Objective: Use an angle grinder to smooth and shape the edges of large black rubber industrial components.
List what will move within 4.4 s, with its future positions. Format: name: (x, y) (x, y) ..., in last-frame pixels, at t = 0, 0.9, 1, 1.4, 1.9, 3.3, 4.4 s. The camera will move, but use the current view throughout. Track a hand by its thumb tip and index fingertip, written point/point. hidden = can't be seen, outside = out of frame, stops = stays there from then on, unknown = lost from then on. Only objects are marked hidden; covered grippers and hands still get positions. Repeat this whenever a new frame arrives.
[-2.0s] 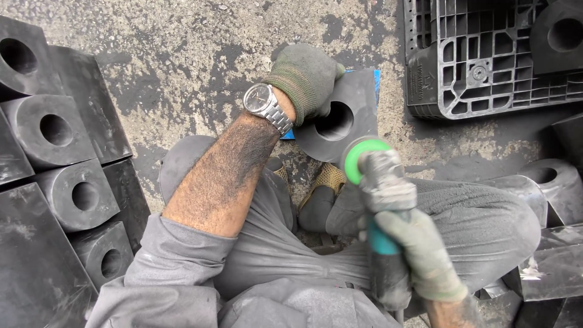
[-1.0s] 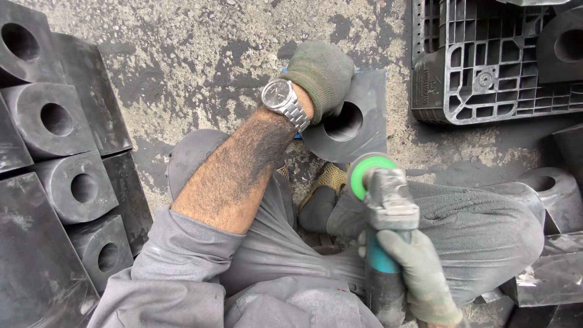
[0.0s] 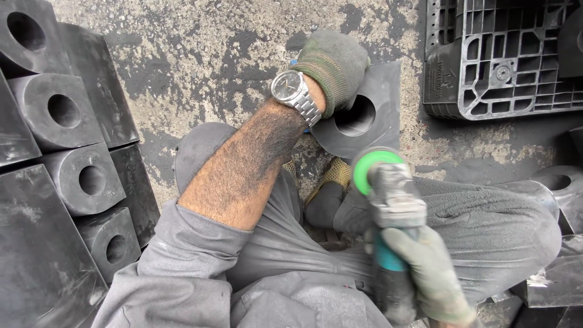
teal angle grinder with green disc: (394, 226) (377, 229) (391, 221) (384, 228) (405, 221) (428, 224) (415, 222)
black rubber block with hole: (358, 113) (359, 111) (359, 110) (358, 111) (357, 111) (359, 110) (370, 111)
left hand: (349, 84)/(346, 73) (348, 98)/(349, 74) (346, 99)/(354, 71) (346, 99)/(354, 73) (344, 99)/(353, 73) (350, 97)/(362, 71) (356, 72)/(350, 61)
right hand: (384, 234)/(372, 229) (377, 233)/(367, 225) (386, 228)/(374, 218) (385, 230)/(373, 224) (401, 222)/(387, 220) (434, 229)/(410, 217) (405, 224)/(393, 218)

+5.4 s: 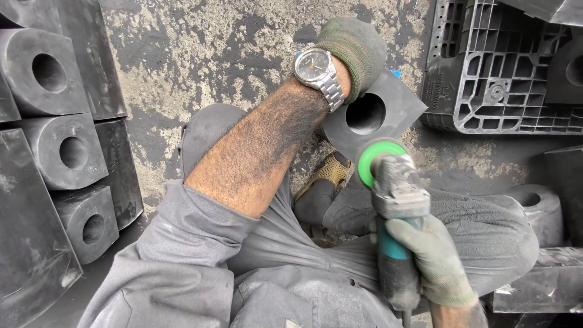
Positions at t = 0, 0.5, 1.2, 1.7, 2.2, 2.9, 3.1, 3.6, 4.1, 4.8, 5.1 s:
teal angle grinder with green disc: (398, 219) (398, 221) (380, 203) (392, 207) (408, 214) (389, 243) (416, 208) (414, 198) (396, 216) (506, 192) (513, 205)
black rubber block with hole: (371, 114) (372, 113) (374, 112) (371, 115) (369, 115) (370, 116) (368, 113) (369, 113) (369, 114) (374, 104) (365, 104)
left hand: (369, 64)/(364, 58) (369, 58)/(364, 54) (373, 57)/(369, 55) (371, 61)/(364, 58) (365, 62)/(362, 59) (367, 61)/(356, 58) (362, 56)/(356, 56) (359, 59)/(355, 56) (360, 60)/(355, 56) (404, 207)/(411, 165) (432, 143)/(447, 97)
right hand: (391, 224)/(381, 216) (390, 224)/(379, 216) (375, 207)/(367, 200) (389, 211)/(376, 203) (404, 215)/(390, 206) (388, 247)/(378, 235) (412, 214)/(396, 204) (409, 203)/(394, 195) (394, 221)/(381, 212) (543, 206)/(491, 181) (554, 217)/(494, 188)

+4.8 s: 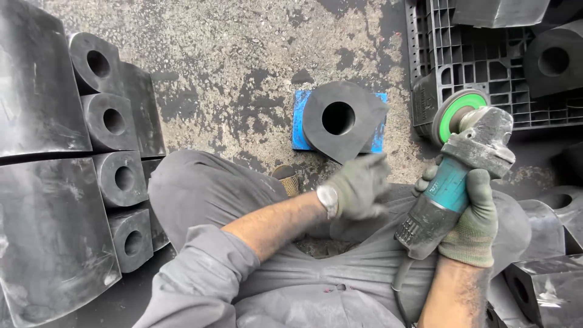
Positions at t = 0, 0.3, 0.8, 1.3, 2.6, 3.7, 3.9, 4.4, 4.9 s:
teal angle grinder with green disc: (457, 171) (466, 182) (462, 179) (450, 176) (388, 152) (290, 145) (292, 147) (344, 142) (289, 146)
black rubber block with hole: (343, 121) (335, 122) (346, 122) (347, 121) (343, 128) (354, 126) stops
left hand: (385, 205)/(387, 168) (394, 144)/(396, 106) (321, 81)/(301, 68) (342, 156)/(335, 139) (316, 135)/(321, 142) (276, 151)/(289, 157) (278, 150)/(293, 160) (335, 162)/(330, 145) (278, 152)/(291, 160)
right hand: (485, 176)/(446, 166) (498, 185)/(449, 172) (489, 177)/(447, 163) (481, 173)/(440, 163) (386, 142)/(378, 141) (277, 137)/(280, 141) (281, 136)/(283, 139) (334, 129)/(332, 132) (276, 136)/(279, 138)

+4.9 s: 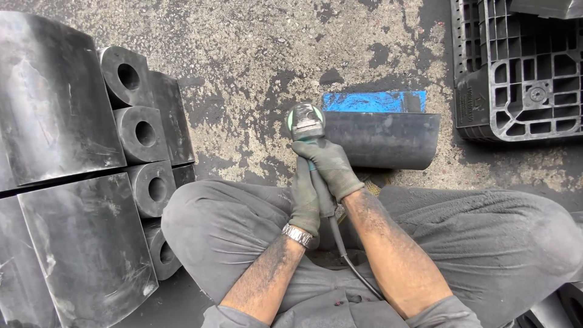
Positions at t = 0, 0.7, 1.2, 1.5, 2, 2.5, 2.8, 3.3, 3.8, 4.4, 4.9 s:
teal angle grinder with green disc: (312, 153) (380, 153) (382, 156) (399, 156) (399, 158) (409, 157) (392, 158) (556, 181) outside outside (582, 192)
black rubber block with hole: (376, 140) (376, 140) (376, 140) (376, 140) (376, 140) (376, 140) (376, 140) (376, 140) (374, 147) (349, 146) (298, 137)
left hand: (300, 160)/(315, 166) (374, 173)/(368, 154) (373, 164)/(370, 163) (388, 162)/(383, 167) (386, 176)/(385, 162) (391, 178)/(393, 161) (384, 179)/(384, 163) (440, 180)/(429, 174) (418, 163)/(416, 158) (345, 169)/(346, 153) (322, 151)/(295, 141)
right hand: (297, 146)/(300, 146) (369, 141)/(369, 142) (372, 145)/(372, 145) (392, 144)/(389, 145) (394, 144)/(391, 146) (403, 142)/(398, 146) (390, 145)/(387, 147) outside/(550, 153) outside outside/(574, 172) outside/(563, 168)

